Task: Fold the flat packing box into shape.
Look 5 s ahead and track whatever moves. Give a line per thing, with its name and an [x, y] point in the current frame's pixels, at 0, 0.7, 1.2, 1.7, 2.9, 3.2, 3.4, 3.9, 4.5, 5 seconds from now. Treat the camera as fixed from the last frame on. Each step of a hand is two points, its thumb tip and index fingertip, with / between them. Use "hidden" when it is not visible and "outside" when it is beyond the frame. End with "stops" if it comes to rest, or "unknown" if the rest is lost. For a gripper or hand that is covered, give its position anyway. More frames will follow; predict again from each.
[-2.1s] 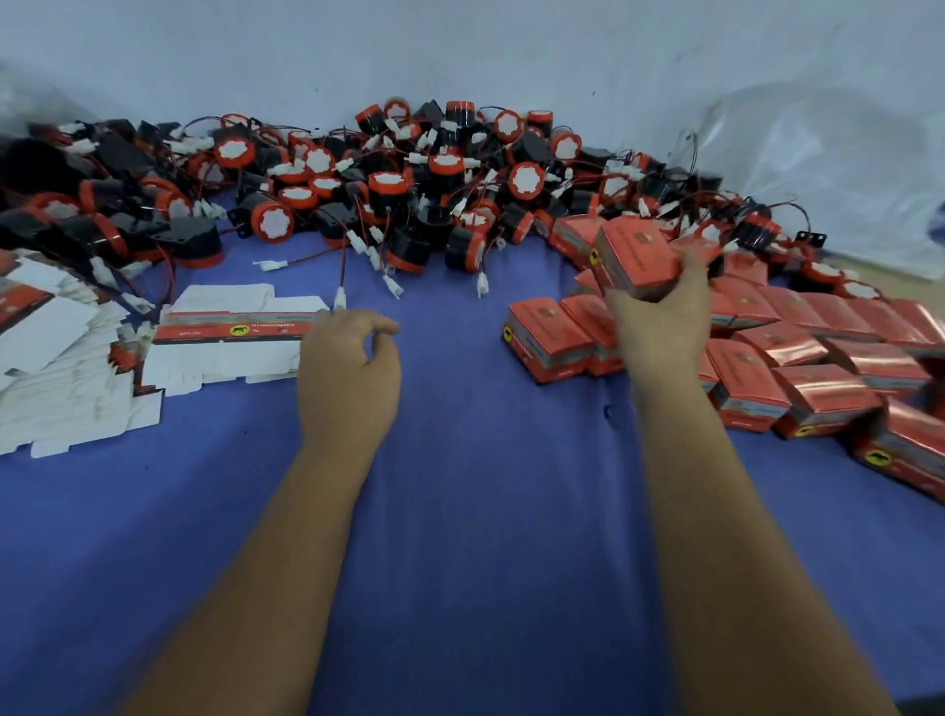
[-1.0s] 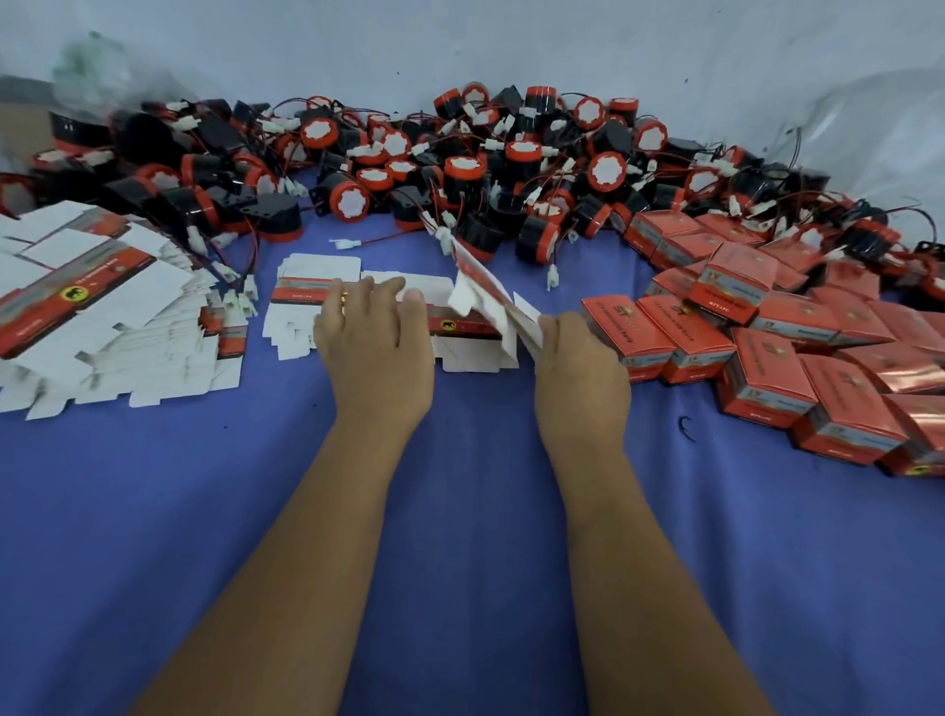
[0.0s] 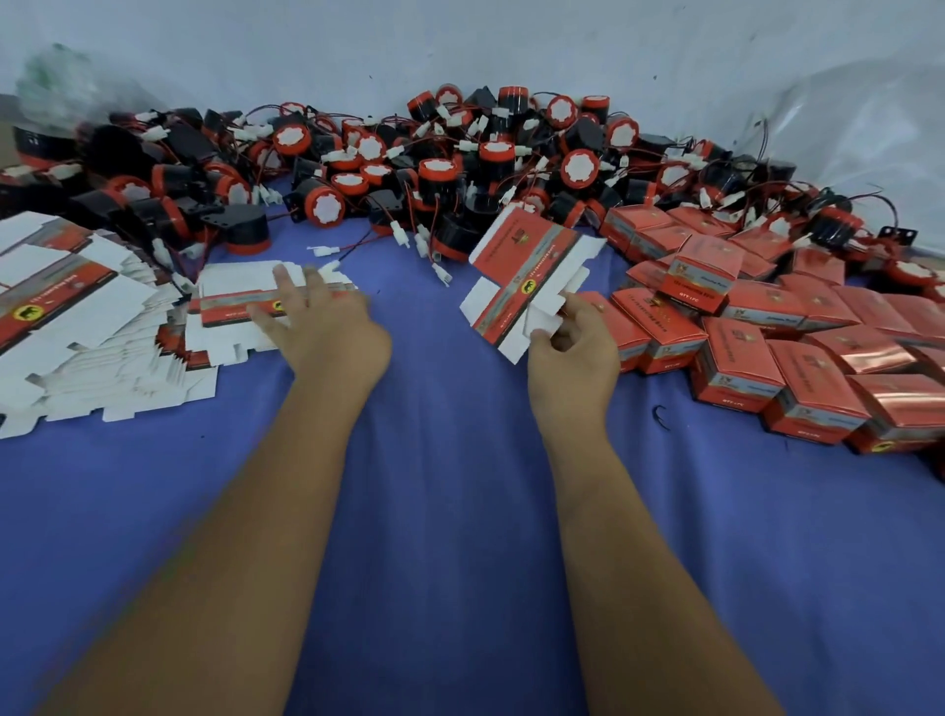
red and white folding packing box: [529, 278] [464, 320] [475, 316] [509, 293] [472, 295] [469, 290] [468, 291] [472, 320] [463, 325] [476, 329]
left hand: [363, 313]/[364, 289] [455, 300]/[420, 227] [454, 283]/[452, 250] [506, 335]/[506, 250] [448, 264]/[409, 201] [437, 279]/[397, 213] [443, 274]/[408, 226] [436, 291]/[454, 263] [423, 272]/[453, 256] [441, 299]/[453, 258]
right hand: [544, 329]/[555, 290] [492, 333]/[480, 330] [502, 316]/[492, 334] [560, 286]/[539, 290] [467, 303]/[511, 233] [472, 321]/[506, 239] [471, 311]/[496, 246] [486, 294]/[499, 282] [488, 306]/[489, 262] [526, 280]/[491, 257]

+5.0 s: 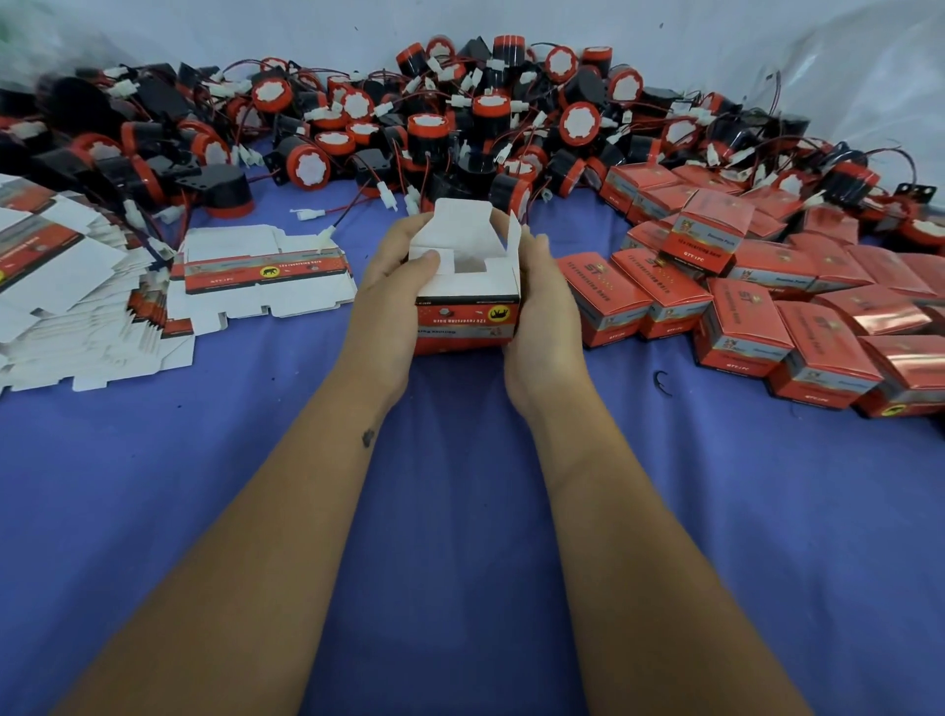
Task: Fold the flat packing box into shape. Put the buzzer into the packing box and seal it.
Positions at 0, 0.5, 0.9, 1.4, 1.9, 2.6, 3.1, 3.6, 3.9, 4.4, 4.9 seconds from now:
red and white folding packing box: [467, 288] [457, 290] [461, 300] [462, 297] [472, 273] [365, 226] [327, 221] [339, 219] [365, 218] [397, 261] [421, 268]
red and black wired buzzer: [445, 196] [445, 196] [445, 196] [445, 196] [445, 196] [445, 196] [419, 173] [452, 221] [495, 282] [471, 294] [485, 300]
left hand: [429, 258]/[441, 211] [424, 255]/[438, 211] [434, 259]/[451, 257] [435, 272]/[444, 222] [445, 246]/[451, 211] [376, 225]/[350, 236] [331, 224]/[309, 240] [339, 219]/[323, 232] [385, 224]/[351, 225] [361, 264]/[351, 228] [383, 276]/[399, 224]
right hand: [521, 235]/[482, 211] [484, 279]/[470, 225] [483, 266]/[470, 257] [487, 275]/[480, 243] [527, 236]/[485, 247] [457, 336]/[448, 286] [405, 192]/[426, 132] [441, 235]/[462, 204] [474, 306]/[509, 266] [454, 315]/[476, 281] [416, 305]/[441, 263]

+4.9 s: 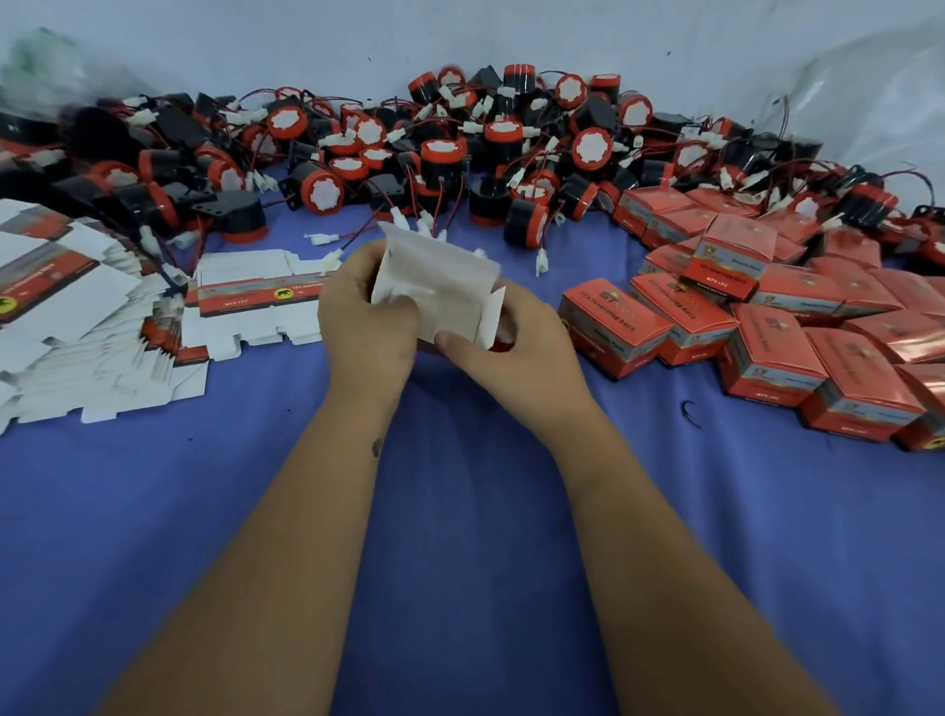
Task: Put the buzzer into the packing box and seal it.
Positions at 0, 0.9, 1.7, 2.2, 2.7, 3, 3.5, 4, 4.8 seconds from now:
red and white folding packing box: [439, 295] [440, 268] [370, 256] [438, 272] [480, 266] [449, 271] [450, 309] [472, 304] [469, 298]
red and black wired buzzer: [503, 334] [503, 334] [492, 333] [473, 283] [458, 297] [431, 306] [430, 311] [446, 309] [442, 307]
left hand: [399, 302]/[418, 251] [412, 260]/[428, 255] [329, 253]/[340, 263] [445, 275]/[431, 279] [443, 258]/[454, 246] [408, 256]/[429, 259] [398, 260]/[423, 258] [465, 304]/[443, 238] [459, 296]/[440, 251]
right hand: [434, 333]/[459, 289] [422, 347]/[409, 337] [486, 357]/[486, 304] [452, 291]/[484, 230] [439, 304]/[464, 269] [429, 313]/[450, 312] [514, 281]/[531, 270] [562, 262]/[574, 263] [463, 286]/[434, 280]

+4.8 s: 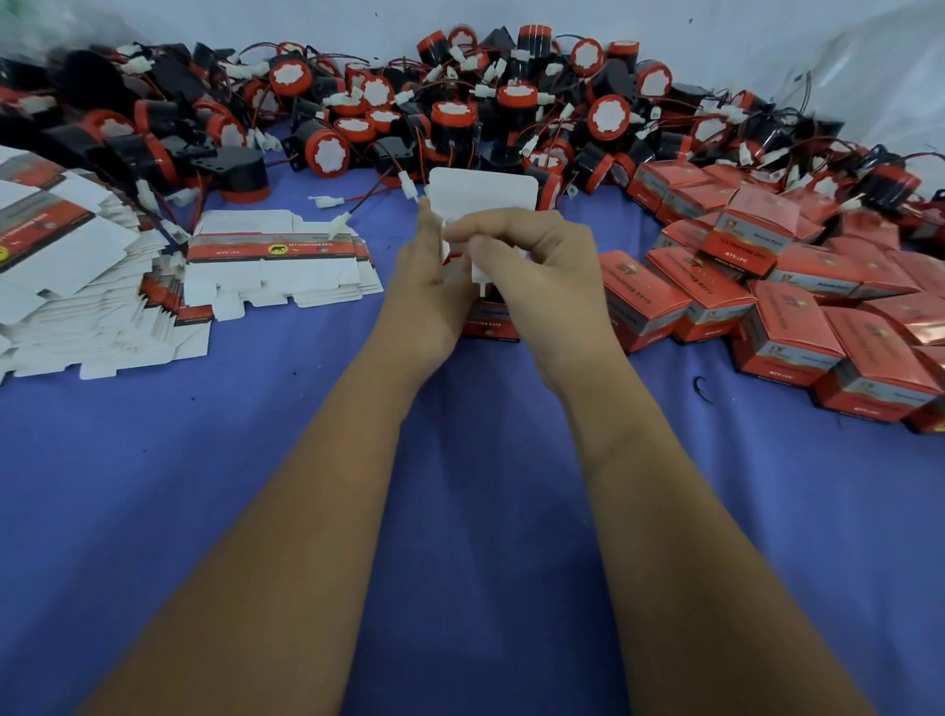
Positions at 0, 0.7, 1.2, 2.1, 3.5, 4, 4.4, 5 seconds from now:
red and white folding packing box: [481, 266] [486, 268] [481, 267] [479, 262] [479, 271] [475, 292] [482, 291] [481, 286]
left hand: [472, 262]/[453, 215] [476, 273]/[453, 199] [469, 273]/[460, 201] [472, 273]/[457, 201] [451, 224]/[472, 215] [451, 260]/[460, 240] [455, 274]/[478, 245] [460, 270]/[468, 241]
right hand: [480, 248]/[451, 239] [510, 241]/[506, 230] [520, 252]/[519, 252] [544, 259]/[524, 250] [500, 274]/[475, 263] [502, 275]/[513, 217] [507, 278]/[497, 254] [497, 281]/[504, 244]

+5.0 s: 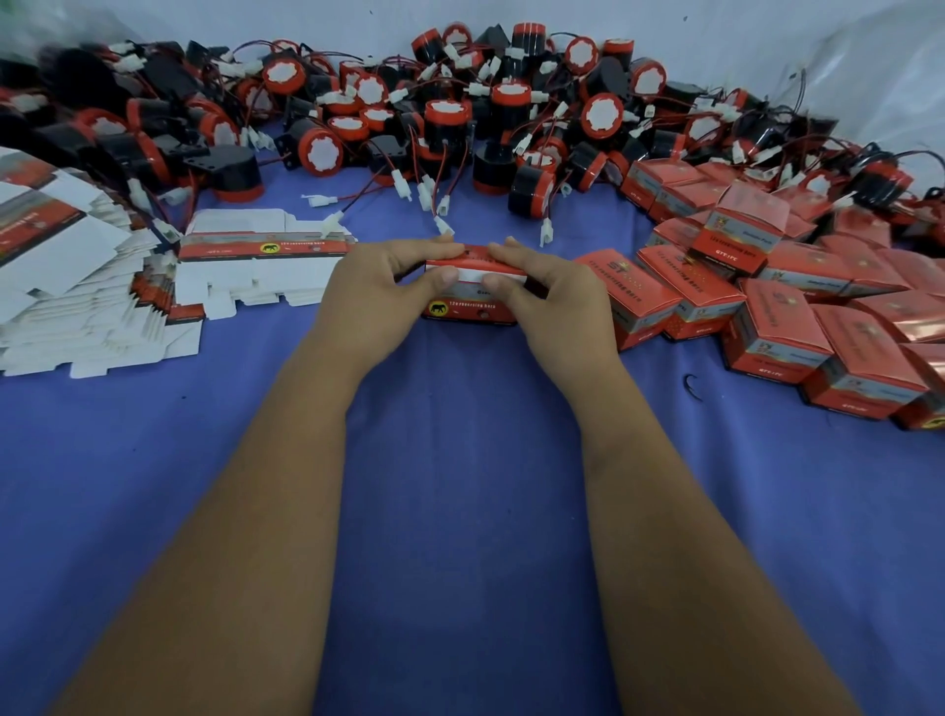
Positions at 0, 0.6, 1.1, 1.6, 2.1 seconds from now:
red and white folding packing box: [472, 285] [471, 282] [475, 280] [474, 286] [512, 241]
left hand: [450, 269]/[459, 240] [441, 275]/[459, 239] [459, 291]/[472, 245] [453, 245]/[456, 246] [438, 226]/[441, 193]
right hand: [488, 279]/[495, 243] [509, 277]/[499, 252] [520, 307]/[486, 248] [482, 307]/[478, 276] [498, 266]/[530, 224]

